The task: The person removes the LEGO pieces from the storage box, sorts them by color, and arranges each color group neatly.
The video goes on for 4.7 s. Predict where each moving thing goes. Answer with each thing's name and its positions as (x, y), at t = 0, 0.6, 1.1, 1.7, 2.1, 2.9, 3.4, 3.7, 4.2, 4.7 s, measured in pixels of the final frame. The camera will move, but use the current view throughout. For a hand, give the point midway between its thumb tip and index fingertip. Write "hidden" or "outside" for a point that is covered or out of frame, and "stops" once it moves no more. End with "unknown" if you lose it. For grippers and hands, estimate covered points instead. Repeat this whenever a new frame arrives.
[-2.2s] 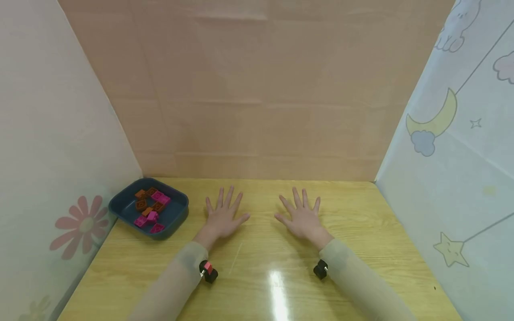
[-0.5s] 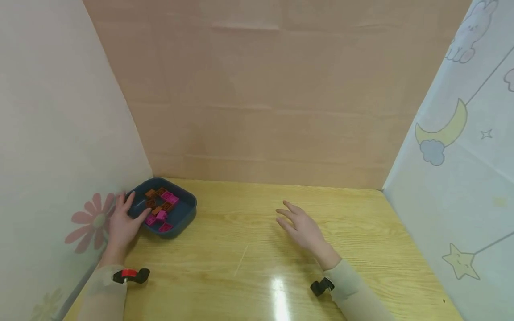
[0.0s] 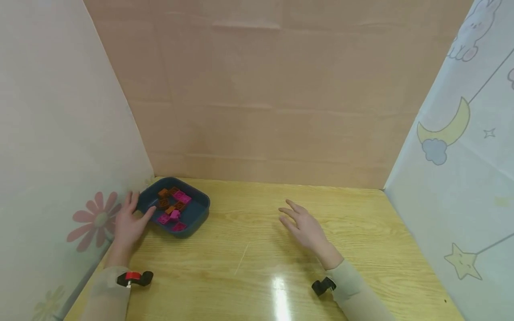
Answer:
dark blue storage box: (173, 207) (178, 206) (195, 206) (207, 204) (220, 204) stops
pink LEGO brick: (180, 226) (180, 226) (180, 226) (180, 226) (180, 226) (180, 226) (180, 226) (180, 226) (180, 226) (232, 211)
left hand: (144, 200) (152, 203) (167, 206) (181, 208) (196, 211) (193, 205) stops
right hand: (284, 216) (285, 216) (285, 215) (287, 210) (289, 209) (281, 205) (264, 201) (251, 202) (239, 208) (239, 213)

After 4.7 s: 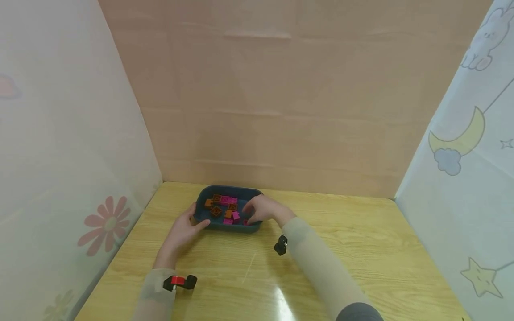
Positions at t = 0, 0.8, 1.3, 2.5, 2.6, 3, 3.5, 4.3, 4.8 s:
pink LEGO brick: (247, 222) (246, 219) (245, 217) (258, 201) (265, 199) (281, 203) (286, 212) (288, 210) (290, 210)
right hand: (247, 221) (248, 224) (247, 221) (258, 201) (264, 200) (282, 205) (288, 213) stops

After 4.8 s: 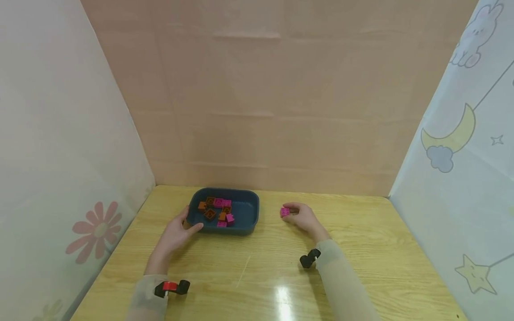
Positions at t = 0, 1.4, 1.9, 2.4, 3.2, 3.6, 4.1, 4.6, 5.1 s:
pink LEGO brick: (230, 218) (230, 218) (230, 218) (230, 218) (228, 217) (229, 217) (229, 216) (229, 212) (229, 207)
right hand: (287, 213) (288, 204) (240, 207) (230, 216) (230, 219) (230, 220) (230, 220) (230, 216) (229, 210)

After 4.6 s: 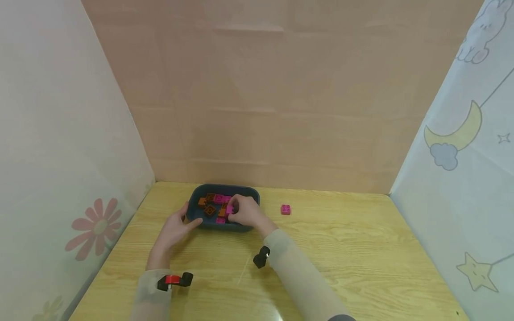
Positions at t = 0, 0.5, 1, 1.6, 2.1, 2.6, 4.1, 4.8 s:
pink LEGO brick: (230, 210) (231, 205) (237, 201) (255, 200) (289, 199) (298, 207) stops
right hand: (231, 214) (230, 207) (237, 203) (257, 201) (292, 201) (302, 208) stops

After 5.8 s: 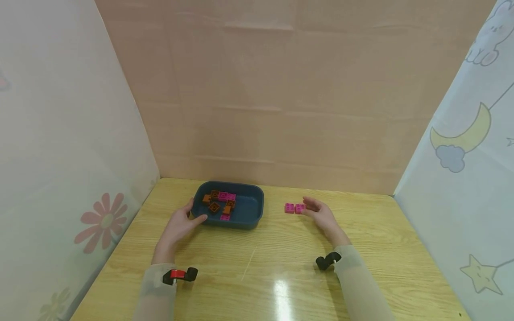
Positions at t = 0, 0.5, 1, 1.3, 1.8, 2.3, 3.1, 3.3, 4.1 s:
right hand: (307, 206) (301, 196) (270, 190) (246, 195) (227, 213) (226, 216) (228, 217) stops

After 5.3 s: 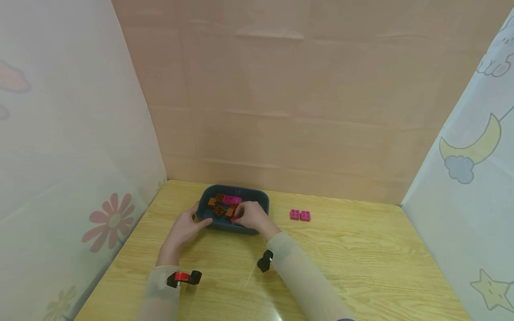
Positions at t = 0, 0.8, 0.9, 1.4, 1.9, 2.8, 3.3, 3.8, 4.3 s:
pink LEGO brick: (234, 219) (236, 219) (236, 219) (241, 214) (245, 208) (274, 207) (288, 206) (306, 208) (315, 211)
right hand: (236, 223) (239, 223) (239, 223) (240, 217) (246, 210) (276, 208) (291, 208) (310, 209) (321, 211)

